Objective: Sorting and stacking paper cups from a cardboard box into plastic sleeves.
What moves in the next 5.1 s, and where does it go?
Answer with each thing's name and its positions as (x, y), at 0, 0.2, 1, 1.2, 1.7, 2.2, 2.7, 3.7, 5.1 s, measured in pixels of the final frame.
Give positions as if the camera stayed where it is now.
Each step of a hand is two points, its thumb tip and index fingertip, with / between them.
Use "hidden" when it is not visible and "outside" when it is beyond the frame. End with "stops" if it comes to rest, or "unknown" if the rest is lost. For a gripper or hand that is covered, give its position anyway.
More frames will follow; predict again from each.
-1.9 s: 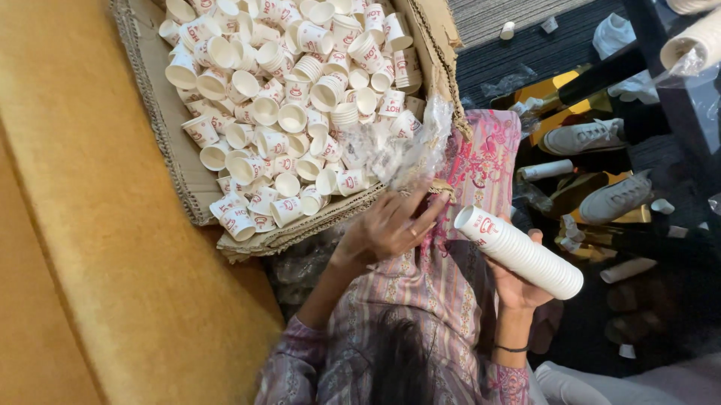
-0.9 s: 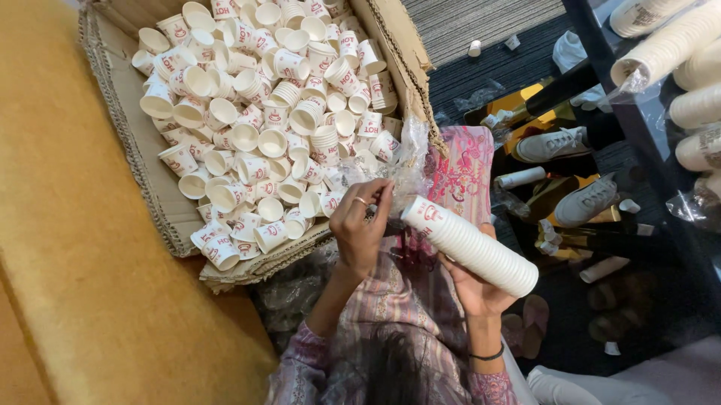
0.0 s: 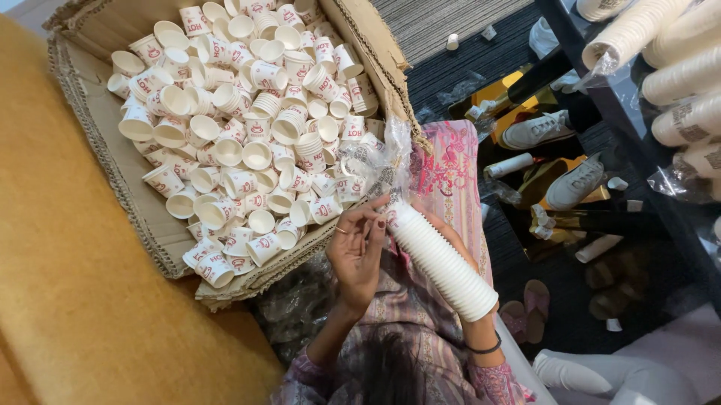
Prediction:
long stack of white paper cups: (442, 260) (441, 259) (442, 237) (445, 221) (408, 218) (404, 199) (405, 208) (495, 215) hidden
clear printed plastic sleeve: (381, 171) (383, 170) (428, 204) (441, 212) (409, 218) (405, 200) (406, 209) (502, 214) hidden
left hand: (381, 224)/(378, 214) (385, 223)/(383, 213) (444, 279)/(442, 270) (455, 299)/(452, 291) (429, 292)/(439, 281) (425, 281)/(433, 272) (416, 248)/(418, 210) (377, 245)/(391, 233) (208, 223)/(206, 210)
right hand: (425, 246)/(427, 212) (422, 253)/(429, 215) (449, 263)/(473, 250) (452, 262)/(488, 262) (422, 278)/(454, 240) (408, 240)/(424, 198) (415, 244)/(426, 205) (459, 250)/(489, 208) (297, 179)/(290, 151)

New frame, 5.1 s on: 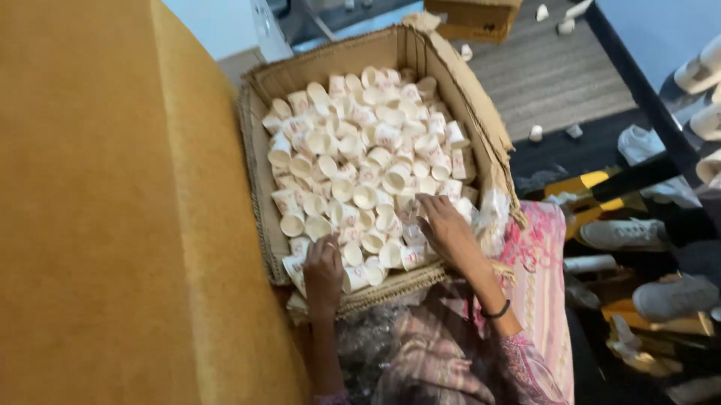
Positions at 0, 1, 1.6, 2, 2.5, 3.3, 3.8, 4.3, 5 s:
short stack of white paper cups: hidden (372, 248) (357, 244) (383, 247) (386, 253) (385, 249) (387, 231) (386, 244) (358, 242)
few nested paper cups: hidden hidden (421, 181) (424, 220) hidden hidden hidden hidden hidden
white paper cup with red print: hidden hidden hidden hidden hidden hidden (421, 198) (402, 219) hidden
left hand: (336, 247)/(336, 236) (388, 262)/(362, 231) (376, 240)/(345, 214) (402, 258)/(381, 223) (399, 256)/(387, 229) (398, 255)/(382, 225) (396, 237)/(376, 212) (404, 252)/(370, 207) (365, 240)/(354, 225)
right hand: (420, 221)/(419, 198) (379, 271)/(374, 260) (417, 211)/(421, 185) (435, 226)/(448, 191) (464, 218)/(464, 197) (418, 225)/(413, 219) (413, 207)/(415, 194) (406, 212)/(396, 198) (416, 239)/(419, 208)

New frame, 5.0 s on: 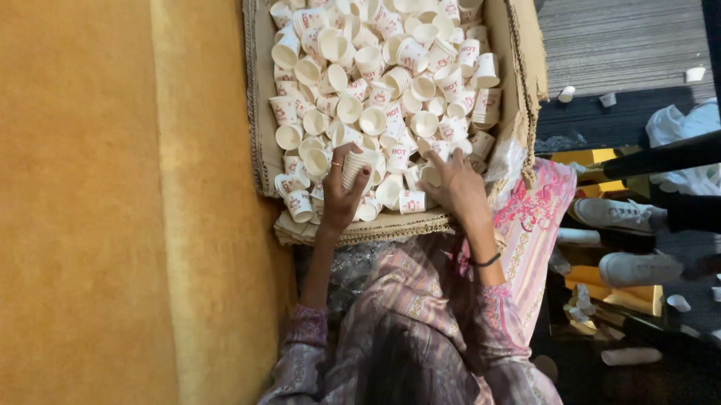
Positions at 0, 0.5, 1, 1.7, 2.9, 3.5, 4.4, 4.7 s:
short stack of white paper cups: (358, 169) (386, 178) (395, 186) (462, 205) (500, 221) (469, 192) (500, 204) (501, 201)
few nested paper cups: (430, 177) (435, 174) (447, 186) hidden hidden hidden hidden hidden
left hand: (366, 169)/(358, 150) (392, 184)/(386, 150) (384, 195)/(372, 153) (470, 236)/(473, 204) (378, 124)/(365, 85) (454, 231)/(464, 187) (368, 172)/(362, 135) (385, 191)/(387, 167)
right hand: (419, 181)/(431, 149) (427, 188)/(448, 139) (430, 212)/(452, 163) (458, 242)/(468, 177) (529, 238)/(518, 199) (483, 192)/(492, 160) (513, 194)/(511, 165) (512, 193)/(513, 162)

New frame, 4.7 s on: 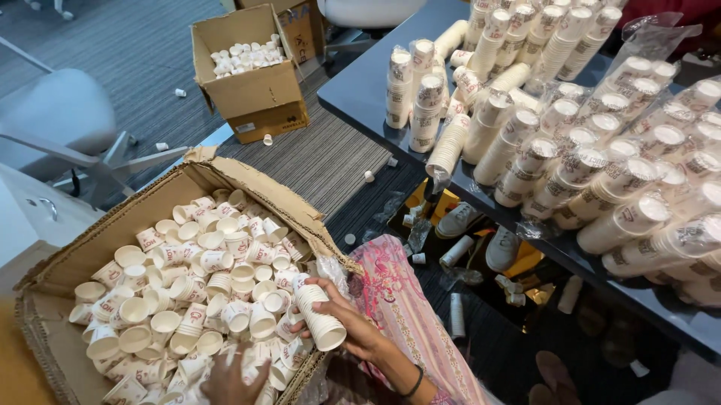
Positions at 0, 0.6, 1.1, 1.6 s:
left hand: (264, 364)/(251, 344) (298, 360)/(281, 352) (300, 362)/(287, 335) (266, 396)/(237, 367)
right hand: (316, 306)/(307, 280) (317, 286)/(316, 275) (313, 295)/(313, 287) (319, 299)/(316, 287)

